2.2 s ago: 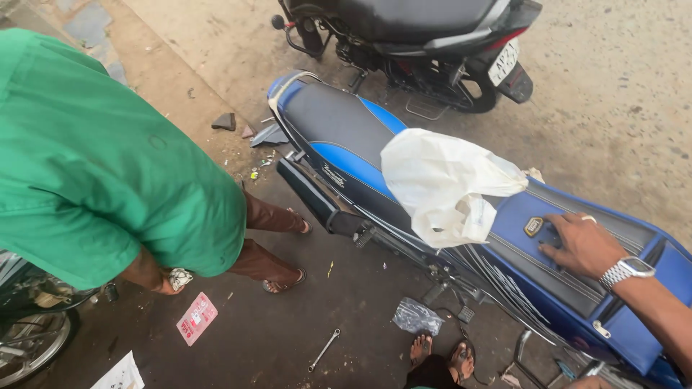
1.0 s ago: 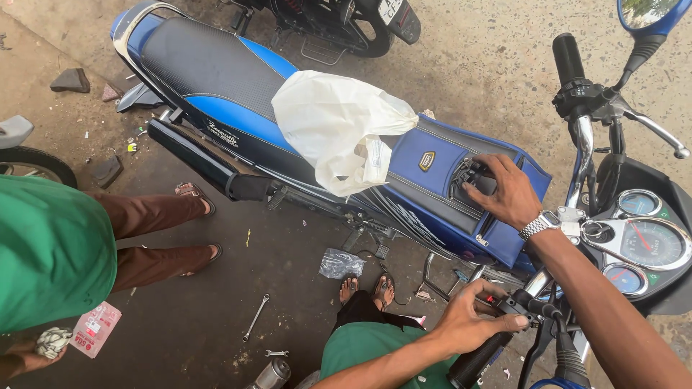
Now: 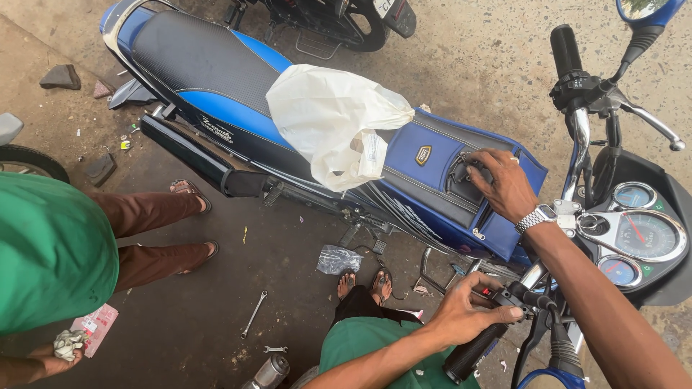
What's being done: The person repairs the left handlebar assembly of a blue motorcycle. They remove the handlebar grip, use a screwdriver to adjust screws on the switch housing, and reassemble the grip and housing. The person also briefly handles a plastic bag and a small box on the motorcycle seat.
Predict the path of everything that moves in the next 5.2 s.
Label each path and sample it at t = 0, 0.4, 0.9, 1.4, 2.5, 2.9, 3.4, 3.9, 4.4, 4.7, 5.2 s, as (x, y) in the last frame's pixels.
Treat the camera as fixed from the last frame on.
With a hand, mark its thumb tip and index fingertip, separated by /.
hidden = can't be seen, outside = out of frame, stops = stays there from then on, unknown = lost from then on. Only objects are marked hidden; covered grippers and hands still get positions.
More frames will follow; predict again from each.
black curved clamp bracket: (472, 165) (485, 161) (481, 165) (485, 164) (485, 162) (493, 162) (486, 167) (493, 163) (463, 170) (449, 167) (426, 163)
small dark screw: hidden hidden hidden hidden hidden hidden hidden (455, 181) (414, 214) (403, 224) (411, 223)
left hand: (516, 315)/(497, 288) (517, 315)/(497, 289) (516, 316)/(497, 289) (516, 314)/(497, 289) (516, 316)/(497, 290) (515, 317)/(494, 289) (465, 196)/(460, 183) (461, 180)/(456, 170) (422, 216)/(417, 201) (409, 229)/(410, 216) (420, 230)/(412, 216)
right hand: (470, 172)/(472, 158) (495, 158)/(491, 155) (472, 176)/(482, 154) (475, 182)/(486, 149) (482, 180)/(487, 149) (491, 175)/(493, 146) (482, 182)/(484, 148) (496, 170)/(492, 146) (452, 186)/(457, 151) (436, 179)/(427, 139) (452, 188)/(449, 171)

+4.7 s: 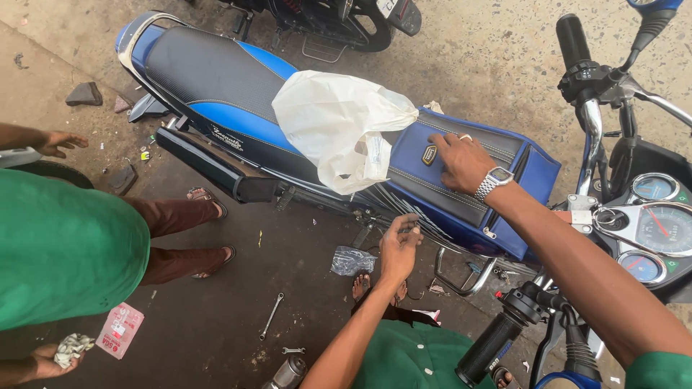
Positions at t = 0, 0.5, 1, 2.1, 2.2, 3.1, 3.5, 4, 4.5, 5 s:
black curved clamp bracket: (456, 165) (431, 161) stops
small dark screw: (411, 225) (418, 223) (466, 218) (519, 205) (518, 205) (604, 308) (554, 327) (551, 310) (520, 291) (510, 289)
left hand: (418, 229)/(417, 216) (429, 230)/(420, 216) (462, 215)/(461, 207) (478, 176)/(476, 169) (478, 174)/(475, 166) (541, 306)/(530, 280) (539, 322)/(516, 285) (536, 316)/(512, 286) (534, 320)/(506, 278) (534, 316)/(508, 277)
right hand: (442, 177)/(431, 138) (458, 187)/(455, 169) (475, 223)/(470, 213) (527, 211)/(525, 204) (527, 212)/(525, 204) (618, 319)/(617, 310) (561, 339)/(563, 332) (551, 319)/(560, 308) (545, 289)/(539, 282) (520, 285)/(514, 274)

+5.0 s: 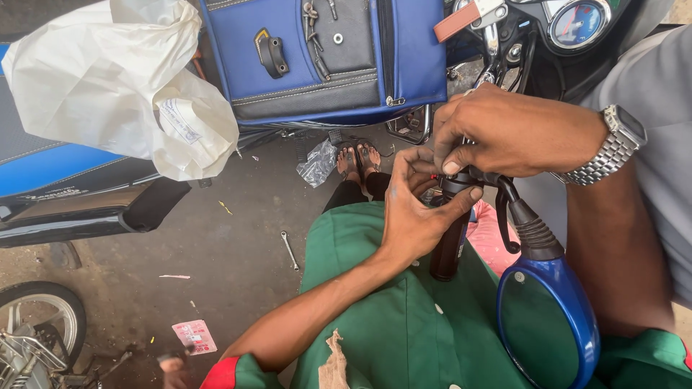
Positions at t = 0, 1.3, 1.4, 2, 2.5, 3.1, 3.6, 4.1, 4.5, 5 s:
orange-handled screwdriver: hidden hidden hidden hidden hidden hidden hidden (184, 72) (209, 50) (351, 240)
left hand: (477, 193)/(435, 156) (474, 196)/(453, 171) (473, 195)/(454, 170) (467, 196)/(448, 170) (480, 197)/(453, 171) (471, 205)/(450, 174) (465, 213)/(441, 188) (452, 205)/(432, 182) (454, 200)/(431, 178) (456, 223)/(433, 194)
right hand: (448, 173)/(437, 158) (482, 195)/(495, 179) (476, 199)/(494, 181) (472, 188)/(487, 176) (568, 180)/(558, 180) (275, 165)/(267, 166) (211, 149)/(206, 143) (228, 146)/(226, 133) (253, 176)/(250, 163) (349, 231)/(349, 214)

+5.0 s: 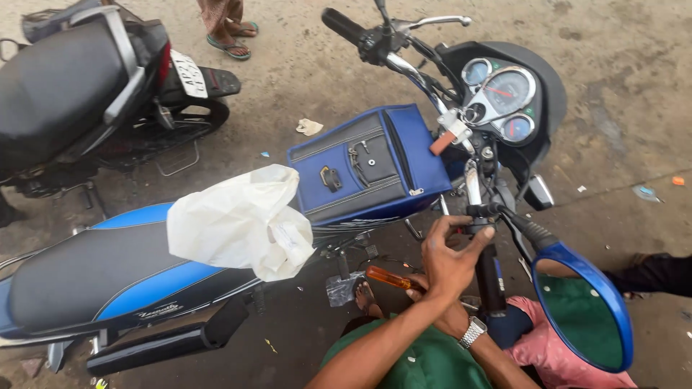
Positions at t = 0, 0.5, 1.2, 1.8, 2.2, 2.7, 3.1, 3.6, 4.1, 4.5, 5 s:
orange-handled screwdriver: (416, 287) (636, 222) (579, 153) (570, 144) (559, 147) (554, 169) (545, 160) (540, 151) (546, 156) (535, 160) (546, 160)
left hand: (492, 232)/(469, 223) (502, 224)/(472, 211) (522, 213)/(491, 202) (528, 210)/(496, 199) (528, 209)/(496, 197) (528, 209)/(496, 199) (527, 210)/(495, 199) (525, 209)/(493, 198) (526, 208)/(493, 198) (526, 209)/(486, 197) (525, 209)/(483, 197)
right hand: (410, 293)/(407, 279) (623, 235)/(620, 230) (578, 176)/(564, 173) (572, 171)/(558, 167) (564, 173)/(545, 170) (559, 190)/(551, 174) (558, 185)/(547, 170) (549, 176)/(541, 171) stops

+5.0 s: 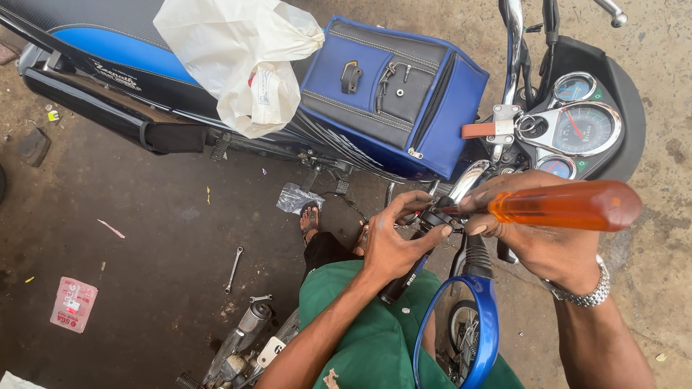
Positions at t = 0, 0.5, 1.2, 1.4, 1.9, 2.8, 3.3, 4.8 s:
orange-handled screwdriver: (509, 206) (517, 201) (591, 212) (637, 214) (598, 223) (592, 231) (590, 228) (542, 236)
left hand: (449, 233)/(428, 196) (448, 233)/(429, 198) (447, 232)/(430, 203) (449, 233)/(433, 202) (453, 235)/(428, 193) (453, 239)/(429, 180) (451, 239)/(441, 174) (450, 236)/(443, 178)
right hand: (484, 215)/(479, 205) (488, 215)/(478, 210) (541, 210)/(542, 196) (595, 207)/(592, 201) (555, 220)/(558, 216) (541, 225)/(550, 210) (533, 223)/(544, 209) (509, 238)/(519, 222)

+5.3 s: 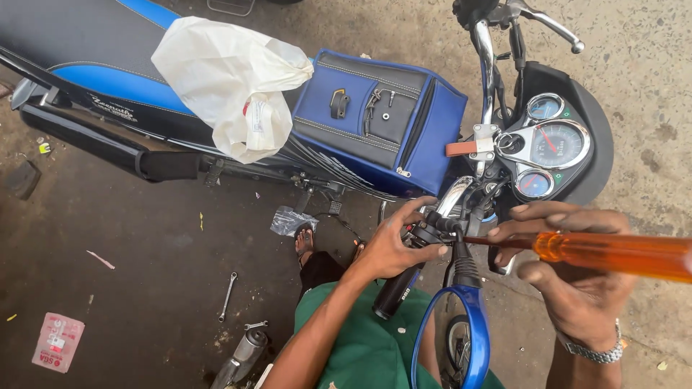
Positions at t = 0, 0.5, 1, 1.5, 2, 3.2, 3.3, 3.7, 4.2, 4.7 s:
orange-handled screwdriver: (554, 247) (577, 317) (470, 289) (464, 288) (449, 297) (462, 293) (462, 298) (454, 311) (439, 285) (454, 285)
left hand: (443, 254)/(432, 199) (436, 256)/(429, 202) (423, 258)/(419, 202) (416, 257)/(418, 203) (414, 257)/(417, 208) (412, 255)/(415, 207) (411, 255)/(415, 209) (412, 256)/(413, 207) (414, 253)/(414, 205) (424, 245)/(417, 196)

